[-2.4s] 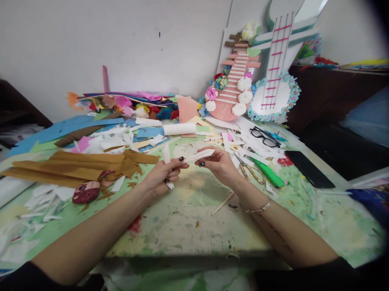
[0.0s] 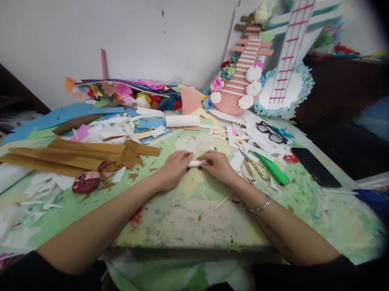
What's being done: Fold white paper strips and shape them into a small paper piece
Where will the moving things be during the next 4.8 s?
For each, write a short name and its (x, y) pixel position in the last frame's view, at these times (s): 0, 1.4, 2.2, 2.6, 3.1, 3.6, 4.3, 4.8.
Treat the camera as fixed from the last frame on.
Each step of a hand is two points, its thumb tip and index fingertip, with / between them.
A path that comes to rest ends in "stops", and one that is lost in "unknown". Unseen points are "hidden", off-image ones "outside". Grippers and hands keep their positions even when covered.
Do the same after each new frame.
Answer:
folded white paper piece: (196, 163) (190, 165) (188, 165) (189, 164) (191, 164) (189, 163) (184, 164) (184, 165)
left hand: (187, 167)/(195, 157) (179, 173)/(183, 165) (182, 164)/(181, 164) (184, 168)/(188, 163) (181, 164)/(185, 165) (181, 164)/(185, 164) (174, 165)/(179, 163) (176, 164)/(179, 163)
right hand: (202, 166)/(196, 161) (201, 167)/(195, 162) (199, 164)/(193, 163) (199, 164)/(194, 162) (203, 162)/(196, 163) (195, 163)/(193, 163) (193, 163)/(189, 166) (193, 163)/(186, 163)

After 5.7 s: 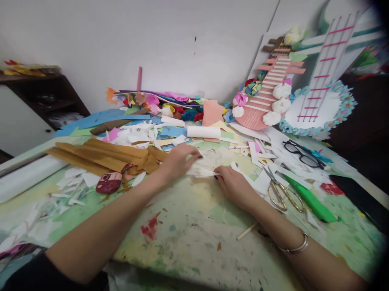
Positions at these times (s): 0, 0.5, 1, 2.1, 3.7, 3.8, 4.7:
folded white paper piece: (204, 171) (207, 171) (214, 164) (250, 157) (244, 165) (244, 167) (243, 162)
short white string: hidden hidden (168, 91) (182, 138) (162, 168) (154, 150) (182, 136)
looped white string: hidden hidden (184, 78) (193, 150) (162, 175) (150, 157) (170, 171)
left hand: (197, 155)/(196, 156) (150, 130)/(148, 129) (166, 81)/(165, 82) (184, 134)/(181, 136) (162, 157)/(158, 151) (160, 142)/(153, 142) (180, 128)/(180, 133)
right hand: (218, 177)/(214, 175) (219, 175)/(215, 174) (225, 170)/(220, 173) (247, 163)/(242, 162) (241, 169)/(233, 168) (241, 167)/(237, 168) (244, 161)/(240, 165)

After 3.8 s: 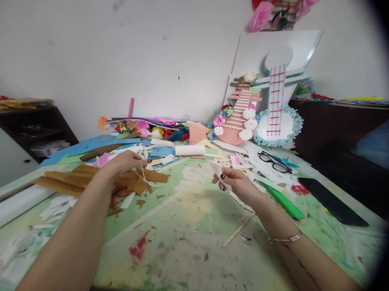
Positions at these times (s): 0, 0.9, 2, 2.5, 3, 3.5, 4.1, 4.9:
folded white paper piece: (221, 177) (219, 173) (210, 179) (206, 178) (202, 176) stops
short white string: (144, 170) (169, 155) (197, 188) (201, 190) (202, 190) (197, 186) (197, 192) (200, 190)
looped white string: (140, 175) (150, 178) stops
left hand: (149, 162)/(143, 163) (167, 149)/(167, 153) (207, 180)/(202, 183) (207, 183)/(206, 182) (205, 190)/(207, 190) (211, 187)/(213, 185) (207, 183)/(209, 184) (205, 184)/(199, 187)
right hand: (218, 177)/(216, 178) (219, 172)/(218, 176) (212, 182)/(206, 172) (208, 182)/(203, 179) (211, 182)/(205, 176) (210, 182)/(204, 176) (209, 185)/(205, 170) (213, 183)/(205, 175)

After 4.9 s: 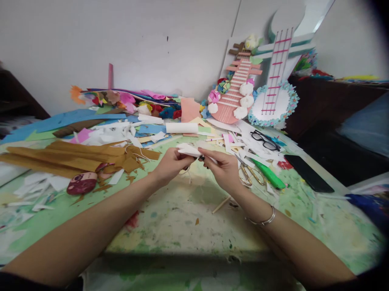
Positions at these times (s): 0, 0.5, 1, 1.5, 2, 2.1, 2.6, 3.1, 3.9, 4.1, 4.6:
folded white paper piece: (194, 153) (195, 150) (194, 151) (192, 153) (192, 154) (192, 154) (203, 158) (196, 153) stops
short white string: (192, 165) (190, 169) (191, 169) (187, 169) (187, 168) (187, 168) (188, 170) (190, 170) (191, 172) (190, 172) (191, 176)
left hand: (198, 159)/(191, 162) (200, 157)/(200, 157) (200, 156)/(198, 157) (200, 158)/(196, 158) (199, 162)/(191, 163) (199, 163)/(191, 163) (200, 159)/(200, 159) (202, 160)/(203, 164) (200, 159)/(203, 163) (201, 159)/(202, 170) (204, 161)/(204, 171)
right hand: (205, 158)/(197, 150) (206, 156)/(199, 148) (204, 158)/(196, 151) (201, 159)/(197, 146) (201, 162)/(194, 149) (200, 163)/(193, 150) (202, 157)/(200, 161) (200, 157)/(194, 152) (201, 158)/(197, 147) stops

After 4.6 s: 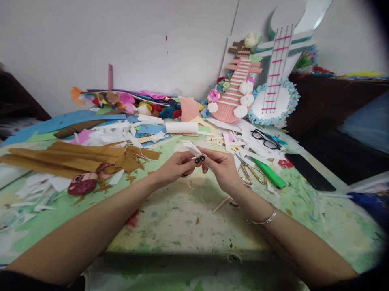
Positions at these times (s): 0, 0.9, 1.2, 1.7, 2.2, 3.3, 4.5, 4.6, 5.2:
folded white paper piece: (196, 151) (196, 151) (197, 151) (198, 150) (190, 166) (199, 152) (196, 153) stops
short white string: (190, 175) (191, 172) (200, 159) (203, 158) (194, 165) (203, 161) (200, 160) stops
left hand: (204, 160)/(203, 170) (200, 156)/(199, 164) (201, 156)/(199, 164) (200, 162)/(203, 162) (196, 159)/(192, 160) (204, 165)/(204, 166) (200, 161)/(200, 163) (200, 162)/(200, 163) (197, 163)/(197, 165)
right hand: (201, 157)/(196, 148) (202, 155)/(196, 148) (201, 156)/(198, 148) (204, 154)/(202, 155) (197, 168)/(189, 167) (206, 153)/(212, 153) (201, 156)/(205, 156) (200, 156)/(205, 157) (203, 160)/(201, 161)

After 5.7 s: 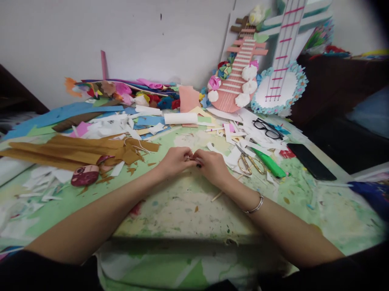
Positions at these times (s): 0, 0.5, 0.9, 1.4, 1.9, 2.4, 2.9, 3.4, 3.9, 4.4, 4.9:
folded white paper piece: (192, 158) (199, 161) (199, 163) (195, 162) (187, 161) (192, 170) (191, 169) (191, 169) (192, 171) (192, 172) (192, 174)
short white string: (191, 158) (195, 162) (195, 167) (192, 156) (185, 158) (188, 158) (185, 157) (185, 156) (196, 157) (196, 155) (199, 156)
left hand: (197, 162)/(191, 162) (197, 175)/(195, 165) (187, 162)/(189, 167) (188, 158)/(189, 160) (189, 152)/(185, 153) (193, 157)/(187, 154) (188, 156)/(183, 154) (187, 144)/(192, 137) (186, 162)/(193, 152) (190, 161)/(187, 156) (190, 172)/(193, 162)
right hand: (199, 162)/(195, 160) (195, 163)/(194, 162) (196, 166)/(196, 165) (197, 170)/(190, 155) (193, 166)/(190, 165) (190, 162)/(189, 161) (184, 163)/(186, 159) (185, 161)/(187, 162) (185, 163)/(187, 161) (189, 161)/(191, 159) (194, 164)/(194, 160)

